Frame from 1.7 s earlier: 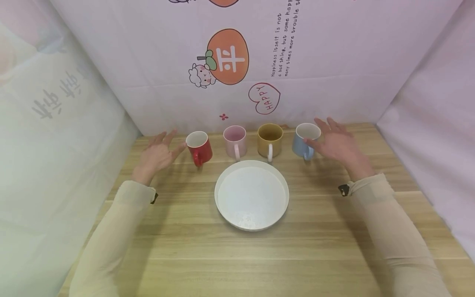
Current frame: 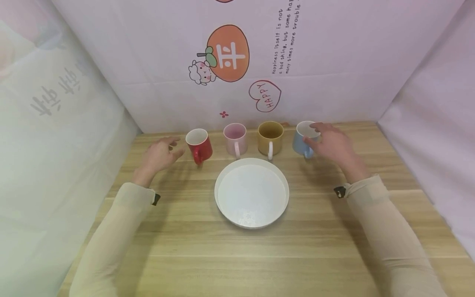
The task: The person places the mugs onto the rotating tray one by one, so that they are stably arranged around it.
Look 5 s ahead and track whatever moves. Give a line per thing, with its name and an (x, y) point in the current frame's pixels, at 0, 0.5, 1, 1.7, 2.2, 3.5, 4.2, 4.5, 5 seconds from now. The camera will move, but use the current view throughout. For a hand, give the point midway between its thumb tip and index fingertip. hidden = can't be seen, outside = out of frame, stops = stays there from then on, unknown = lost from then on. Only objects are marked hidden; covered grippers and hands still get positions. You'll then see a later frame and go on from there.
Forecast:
left hand: (187, 144) (189, 148) (191, 150) (193, 154) (194, 157) (203, 164) (206, 168) (207, 170) (210, 173)
right hand: (312, 131) (310, 133) (308, 134) (305, 135) (303, 137) (295, 142) (292, 143) (292, 145) (290, 147)

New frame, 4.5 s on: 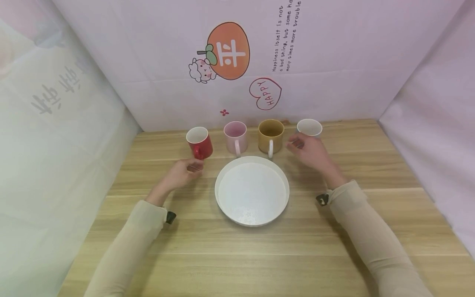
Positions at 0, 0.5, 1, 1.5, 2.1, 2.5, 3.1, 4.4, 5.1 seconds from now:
left hand: (208, 169) (210, 171) (212, 173) (215, 174) (218, 177) (219, 177) stops
right hand: (292, 143) (291, 145) (288, 145) (286, 145) (283, 146) (282, 146) (279, 146) stops

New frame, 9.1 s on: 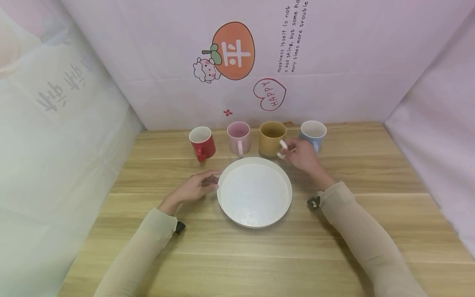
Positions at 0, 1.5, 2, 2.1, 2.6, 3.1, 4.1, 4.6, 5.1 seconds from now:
yellow mug with white handle: (272, 139) (268, 141) (261, 147) (260, 147) (252, 154) (243, 160) (237, 169) stops
right hand: (287, 149) (288, 153) (282, 159) (281, 160) (274, 166) (265, 171) (260, 180) (260, 180) (260, 173)

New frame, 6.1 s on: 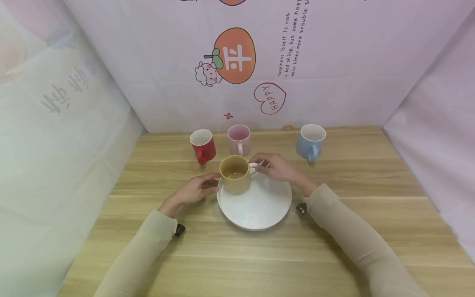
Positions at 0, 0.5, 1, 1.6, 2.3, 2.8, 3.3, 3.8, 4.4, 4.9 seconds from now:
right hand: (258, 166) (260, 165) (266, 160) (273, 156) (281, 153) (284, 152) (291, 151) (299, 151) (306, 149) (312, 149)

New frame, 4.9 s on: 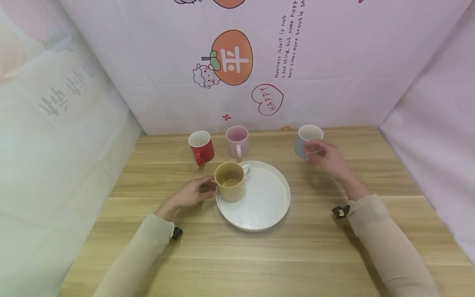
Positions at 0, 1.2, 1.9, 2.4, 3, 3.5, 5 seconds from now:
right hand: (310, 149) (321, 149) stops

